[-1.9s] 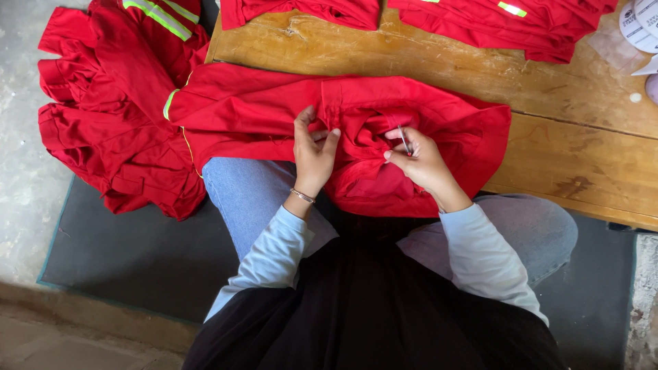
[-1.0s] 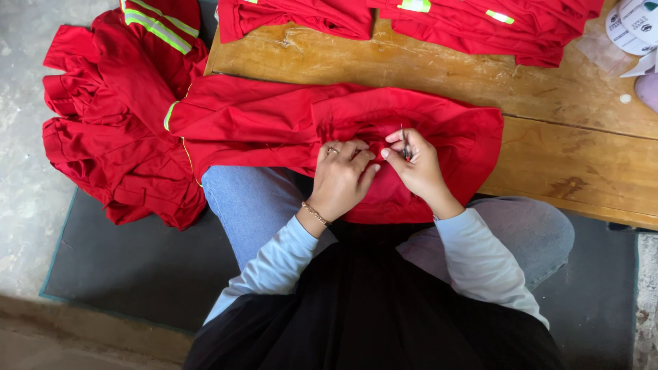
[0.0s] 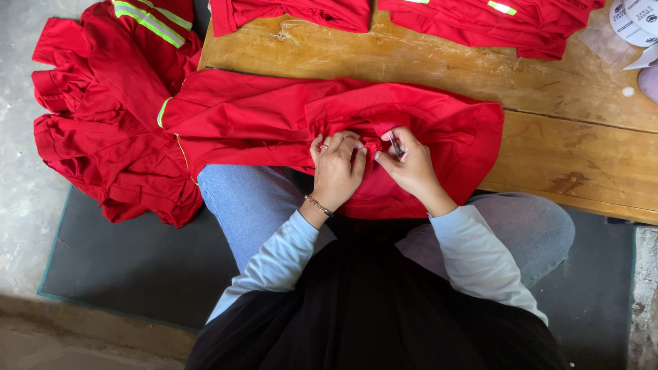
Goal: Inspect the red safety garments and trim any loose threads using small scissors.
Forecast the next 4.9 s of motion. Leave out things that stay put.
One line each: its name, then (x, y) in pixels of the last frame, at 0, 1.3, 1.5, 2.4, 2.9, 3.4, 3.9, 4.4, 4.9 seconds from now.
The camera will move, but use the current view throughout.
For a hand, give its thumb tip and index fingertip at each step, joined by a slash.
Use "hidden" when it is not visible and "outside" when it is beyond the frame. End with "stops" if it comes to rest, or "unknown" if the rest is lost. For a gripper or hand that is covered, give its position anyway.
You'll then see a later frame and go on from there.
small thread snips: (397, 148) (404, 151) (403, 155) (405, 155) (404, 162) (405, 159) (395, 157) (384, 152) (377, 151)
left hand: (364, 151)/(360, 150) (351, 106)/(336, 81) (353, 100)/(346, 97) (373, 150)/(375, 137) (374, 151)/(377, 146) (377, 158)/(376, 150) (363, 144)/(360, 141) (365, 147)/(364, 143) (364, 146)/(367, 143)
right hand: (377, 154)/(384, 138) (385, 144)/(391, 144) (383, 145)/(386, 147) (387, 144)/(387, 140) (386, 143)/(387, 144) (382, 149)/(384, 146) (378, 164)/(382, 145) (372, 160)/(377, 144) (373, 159)/(377, 145)

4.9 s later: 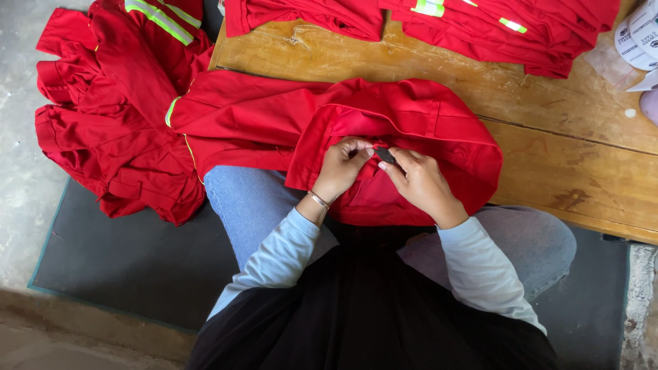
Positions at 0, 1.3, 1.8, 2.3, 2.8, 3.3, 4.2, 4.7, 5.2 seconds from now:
red safety trousers with reflective stripes: (296, 119) (298, 120) (292, 118) (314, 123) (316, 122) (317, 123) (322, 119) (318, 119) (322, 115)
small thread snips: (387, 156) (398, 161) (418, 174) (489, 139) (509, 141) (512, 150) (526, 130) (522, 138) (516, 152)
left hand: (373, 150)/(376, 147) (379, 156)/(381, 153) (345, 141)/(344, 134) (304, 118)/(301, 140) (394, 166)/(396, 157) (404, 164)/(406, 161) (431, 219)/(445, 197) (450, 214)/(434, 213) (317, 140)/(307, 133)
right hand: (382, 164)/(387, 150) (383, 154)/(380, 150) (398, 187)/(399, 184) (456, 133)/(471, 120) (493, 143)/(509, 146) (496, 151)/(500, 156) (517, 118)/(516, 113) (512, 128)/(508, 124) (496, 144)/(504, 148)

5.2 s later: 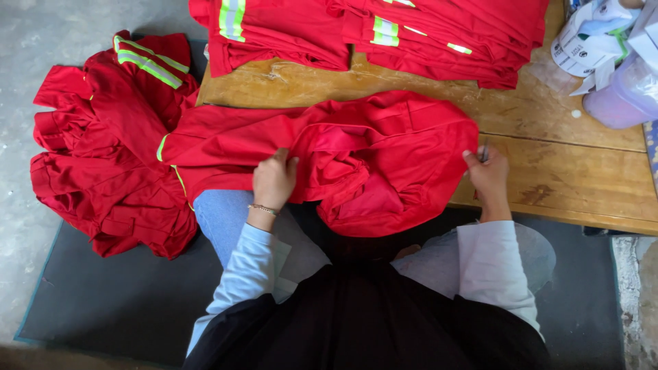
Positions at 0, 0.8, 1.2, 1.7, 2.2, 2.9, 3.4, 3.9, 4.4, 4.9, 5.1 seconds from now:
red safety trousers with reflective stripes: (303, 139) (298, 142) (301, 134) (399, 119) (443, 123) (435, 114) (460, 104) (463, 97) (483, 114) stops
small thread snips: (483, 156) (352, 170) (354, 153) (490, 133) (575, 142) (411, 152) (496, 102) (518, 119) (442, 145) (437, 151) (456, 137)
left hand: (300, 161)/(290, 155) (344, 226)/(347, 216) (261, 183)/(232, 144) (252, 155)/(244, 129) (249, 125)/(227, 108) (231, 103)/(228, 108) (257, 95)/(229, 95) (295, 90)/(285, 80) (291, 142)/(282, 125) (291, 148)/(284, 139) (291, 149)/(283, 136)
right hand: (465, 151)/(472, 154) (344, 187)/(348, 138) (360, 156)/(359, 143) (495, 126)/(505, 130) (564, 160)/(587, 137) (419, 159)/(414, 144) (496, 99)/(496, 94) (522, 126)/(520, 117) (426, 151)/(424, 144) (424, 154)/(426, 151) (440, 139)/(441, 138)

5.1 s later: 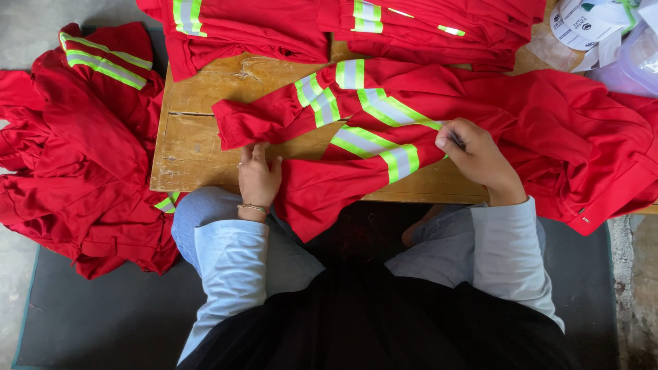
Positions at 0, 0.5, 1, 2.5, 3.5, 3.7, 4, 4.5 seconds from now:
red safety trousers with reflective stripes: (488, 115) (504, 120) (496, 120) (492, 104) (495, 111) (491, 111) stops
small thread snips: (455, 141) (430, 151) (428, 153) (422, 129) (426, 121) (394, 143) (356, 192) (363, 184)
left hand: (278, 160)/(267, 146) (414, 151)/(418, 148) (397, 143)/(400, 144) (270, 163)/(263, 171) (340, 169)/(327, 124) (339, 180)/(323, 141) (317, 164)/(316, 148) (326, 163)/(328, 164)
right hand: (438, 143)/(439, 141) (416, 152)/(418, 150) (425, 165)/(426, 152) (432, 139)/(434, 134) (424, 128)/(434, 124) (382, 146)/(384, 125) (355, 198)/(344, 176) (353, 199)/(345, 174)

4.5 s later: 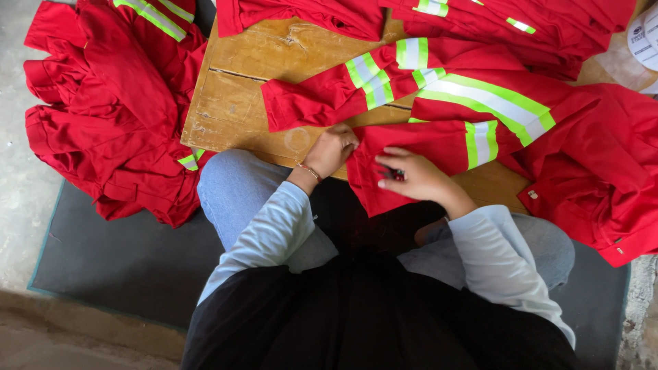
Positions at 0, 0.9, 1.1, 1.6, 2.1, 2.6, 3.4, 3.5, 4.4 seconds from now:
small thread snips: (393, 174) (367, 155) (366, 153) (365, 151) (393, 143) (388, 149) (375, 154) (386, 151) (377, 152)
left hand: (355, 146)/(357, 147) (357, 144)/(354, 144) (357, 142)/(354, 143) (357, 142)/(354, 142) (305, 112)/(304, 113) (354, 147)/(346, 126) (368, 149)/(365, 130) stops
right hand: (381, 187)/(376, 160) (370, 165)/(369, 152) (370, 164)/(368, 147) (372, 162)/(366, 149) (377, 149)/(386, 131) (377, 153)/(383, 134) (370, 161)/(366, 141) (381, 152)/(380, 130) (373, 158)/(373, 140)

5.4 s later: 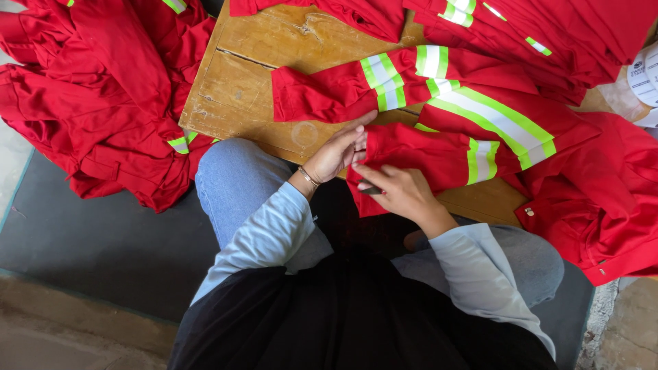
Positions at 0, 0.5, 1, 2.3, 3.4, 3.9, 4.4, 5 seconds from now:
red safety trousers with reflective stripes: (547, 134) (548, 132) (548, 131) (517, 129) (548, 154) (544, 152) (529, 142) (535, 145)
small thread snips: (372, 189) (425, 157) (437, 149) (415, 160) (476, 149) (491, 128) (460, 115) (437, 154)
left hand: (363, 129)/(374, 115) (367, 136)/(369, 132) (369, 149)/(363, 128) (281, 86)/(262, 77) (442, 176)/(448, 92) (327, 112)/(314, 143) (337, 142)/(335, 154) (363, 154)/(336, 126)
right hand: (363, 185)/(356, 170) (402, 160)/(404, 151) (423, 144)/(420, 144) (407, 164)/(410, 140) (456, 146)/(462, 141) (466, 123)/(478, 108) (448, 109)/(442, 107) (423, 152)/(422, 135)

